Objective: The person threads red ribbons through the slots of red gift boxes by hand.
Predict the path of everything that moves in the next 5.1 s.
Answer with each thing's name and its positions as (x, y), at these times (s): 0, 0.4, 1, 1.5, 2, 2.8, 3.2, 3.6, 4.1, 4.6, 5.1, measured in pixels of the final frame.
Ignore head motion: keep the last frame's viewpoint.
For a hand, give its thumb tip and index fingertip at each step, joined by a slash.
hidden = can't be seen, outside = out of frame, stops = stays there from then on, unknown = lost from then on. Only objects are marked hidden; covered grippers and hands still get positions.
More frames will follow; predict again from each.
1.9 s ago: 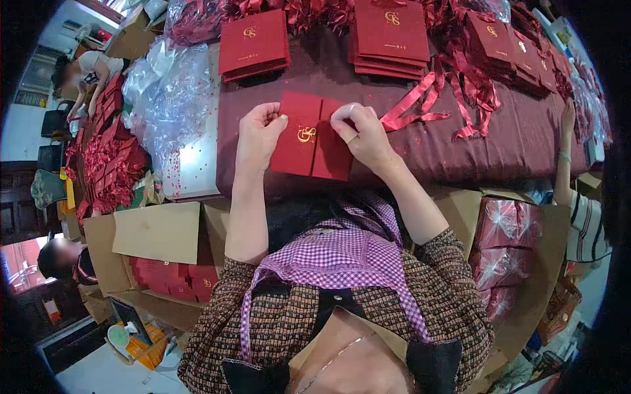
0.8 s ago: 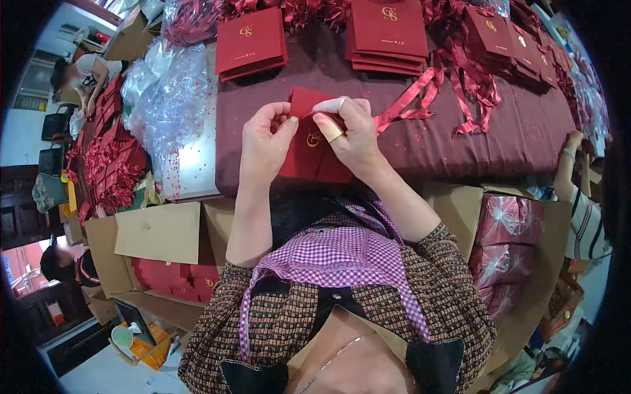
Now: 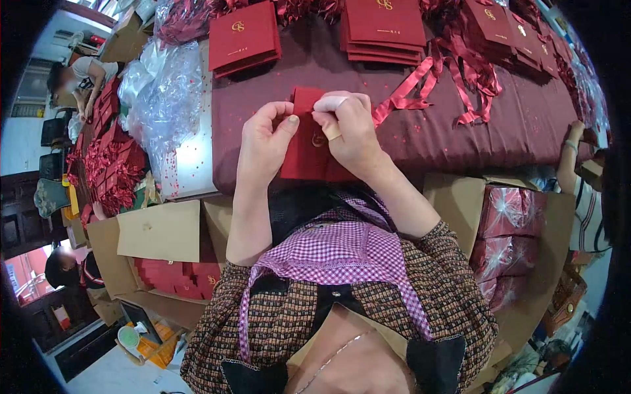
red gift bag with gold logo: (315, 138) (316, 138) (321, 140) (322, 141) (323, 146) (330, 141) (336, 139) (345, 142) (333, 166) (325, 168) (329, 156)
red satin ribbon: (396, 103) (397, 104) (397, 106) (399, 108) (396, 111) (406, 108) (406, 108) (349, 114) (366, 142) (363, 149) (341, 135)
left hand: (295, 118)/(294, 109) (293, 117)/(293, 107) (301, 121)/(300, 110) (299, 120)/(299, 107) (301, 124)/(303, 112) (306, 124)/(309, 109) (309, 118)/(314, 106) (312, 124)/(314, 116) (311, 126)/(311, 127) (306, 133)/(304, 131) (256, 120)/(255, 110)
right hand: (316, 116)/(319, 109) (319, 119)/(323, 114) (317, 117)/(323, 116) (317, 117)/(321, 115) (317, 120)/(322, 115) (328, 117)/(331, 112) (332, 119)/(330, 111) (345, 101)/(334, 83) (339, 112)/(331, 111) (324, 127)/(320, 123) (331, 108)/(326, 106)

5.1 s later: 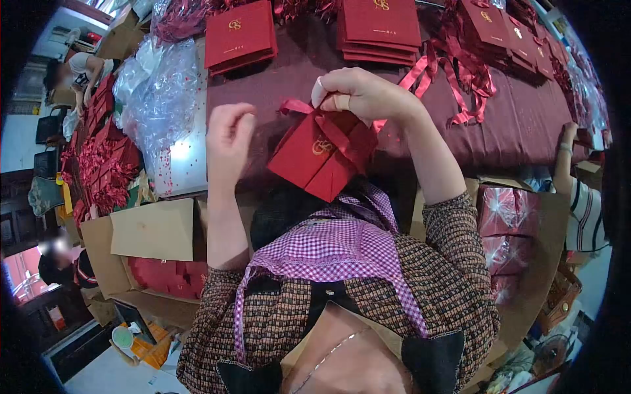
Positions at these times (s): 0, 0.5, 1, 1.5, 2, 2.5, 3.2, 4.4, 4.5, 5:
red gift bag with gold logo: (323, 154) (292, 123) (295, 122) (295, 117) (297, 113) (294, 115) (282, 98) (273, 119) (275, 121) (300, 187)
red satin ribbon: (335, 133) (296, 102) (319, 111) (284, 102) (286, 105) (284, 105) (255, 105) (246, 116) (248, 118) (297, 168)
left hand: (251, 117)/(250, 108) (256, 128)/(253, 131) (258, 124)/(253, 126) (257, 124)/(260, 121) (263, 129)/(267, 123) (269, 140)/(269, 127) (273, 136)/(270, 128) (271, 152)/(271, 142) (271, 154)/(274, 146) (278, 165)/(283, 160)
right hand: (326, 107)/(321, 104) (336, 116)/(336, 99) (351, 127)/(344, 116) (325, 133)/(320, 123) (293, 143)/(293, 137) (289, 140)/(294, 137) (284, 137)/(291, 132) (282, 155)/(288, 147) (287, 162)/(291, 148) (289, 163)/(283, 152)

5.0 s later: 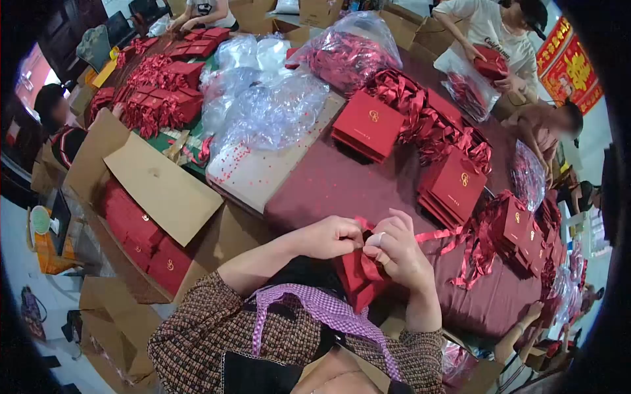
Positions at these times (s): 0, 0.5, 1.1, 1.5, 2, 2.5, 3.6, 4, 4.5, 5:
red gift bag with gold logo: (361, 271) (359, 261) (354, 223) (365, 226) (370, 229) (371, 232) (366, 253) (369, 259) (371, 267) (376, 244)
red satin ribbon: (369, 258) (351, 233) (328, 181) (343, 184) (361, 186) (370, 190) (385, 205) (385, 214) (392, 226) (362, 237)
red satin ribbon: (436, 234) (436, 234) (436, 234) (439, 232) (434, 237) (425, 241) hidden hidden hidden (377, 199)
left hand: (353, 247)/(357, 245) (356, 206)/(368, 220) (334, 186)/(339, 179) (346, 200)/(347, 193) (358, 207)/(360, 203) (363, 214)/(366, 204) (377, 233)/(386, 221) (378, 239)/(379, 234) (379, 241)/(378, 239) (341, 185)/(341, 178)
right hand: (369, 252)/(372, 244) (375, 255)/(379, 250) (417, 232)/(421, 222) (408, 260)/(406, 251) (400, 232)/(400, 226) (380, 222)/(384, 229) (388, 225)/(393, 231) (387, 244)/(395, 245) (396, 244)/(400, 236) (406, 221)/(407, 216)

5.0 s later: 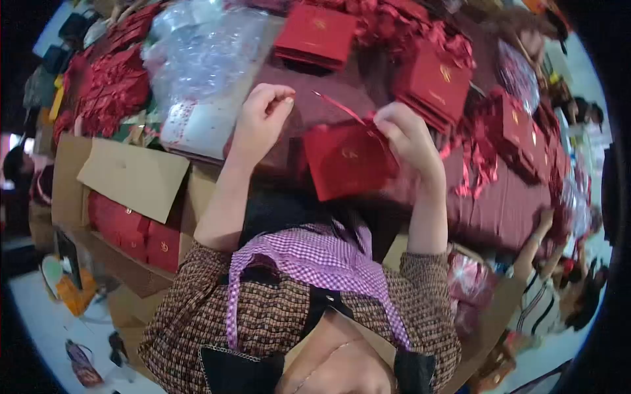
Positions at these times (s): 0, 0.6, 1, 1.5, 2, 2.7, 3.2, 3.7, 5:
red gift bag with gold logo: (351, 160) (343, 153) (344, 150) (349, 143) (358, 139) (364, 142) (370, 141) (372, 136) (372, 206)
red satin ribbon: (331, 155) (304, 174) (301, 174) (302, 173) (305, 175) hidden hidden hidden hidden
red satin ribbon: (345, 110) (369, 123) (376, 123) (383, 129) (364, 125) (369, 122) (378, 126) (372, 125) hidden
left hand: (290, 101)/(289, 94) (312, 133)/(307, 129) (313, 130)/(309, 129) (315, 131)/(317, 128) (320, 144)/(329, 131) (325, 143)/(326, 133) (327, 140)/(331, 138) (330, 142)/(334, 137) (337, 178)/(343, 176)
right hand: (381, 125)/(381, 120) (397, 127)/(393, 117) (407, 147)/(405, 143) (406, 160)/(405, 147) (341, 161)/(345, 157) (344, 154)/(348, 155) (339, 156)/(346, 154) (342, 157)/(349, 158) (363, 186)/(366, 169)

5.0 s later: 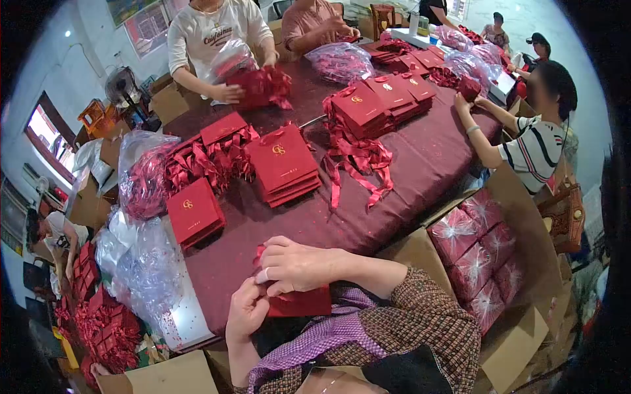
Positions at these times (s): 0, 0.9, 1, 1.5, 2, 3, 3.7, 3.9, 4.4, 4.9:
red gift bag with gold logo: (298, 294) (301, 306) (301, 306) (299, 292) (302, 296) (305, 193) (301, 206) (285, 247) (295, 86) (275, 158)
red satin ribbon: hidden hidden (253, 296) (267, 277) (267, 262) (266, 234) (265, 243) hidden hidden hidden
left hand: (266, 298)/(268, 294) (259, 296)/(259, 298) (233, 287)/(235, 287) (241, 297)/(251, 285) (294, 294)/(294, 287) (219, 263)/(252, 256) (239, 264)/(245, 261) (258, 260)/(255, 251) (221, 255)/(225, 249) (256, 200)/(255, 203)
right hand: (274, 293)/(266, 283) (274, 306)/(280, 298) (279, 313)/(286, 305) (275, 279)/(285, 271) (270, 283)/(277, 275) (330, 190)/(319, 180) (324, 201)/(314, 194) (315, 244)/(306, 229) (307, 106)/(311, 86) (290, 179)/(277, 160)

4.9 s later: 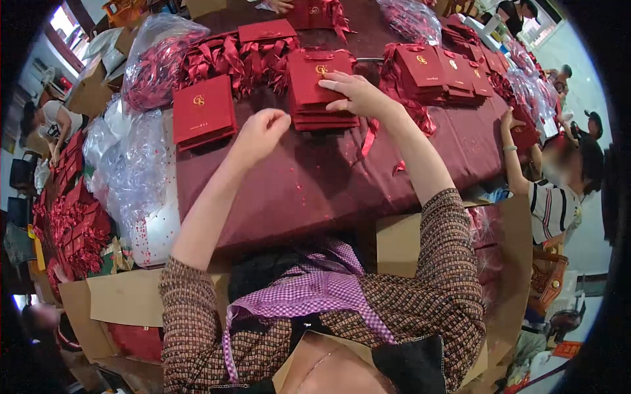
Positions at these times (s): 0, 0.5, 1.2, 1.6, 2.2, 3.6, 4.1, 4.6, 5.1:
red gift bag with gold logo: (321, 79) (322, 82) (319, 85) (323, 86) (330, 89) hidden hidden hidden hidden
stack of red gift bags with ribbons: (321, 95) (321, 95) (320, 95) (324, 97) (332, 95) (302, 101) (303, 129) (302, 124) (323, 122)
left hand: (287, 117)/(282, 120) (286, 76)/(284, 73) (300, 73)/(286, 84) (318, 82)/(308, 84) (319, 94)/(307, 76) (340, 156)/(350, 162) (305, 125)/(293, 88) (306, 124)/(290, 71) (302, 123)/(298, 94)
right hand: (330, 107)/(322, 82) (326, 114)/(324, 90) (324, 114)/(322, 92) (333, 101)/(330, 88) (356, 92)/(349, 84) (322, 107)/(317, 69) (318, 123)/(315, 94) (321, 122)/(314, 92) (360, 137)/(350, 84)

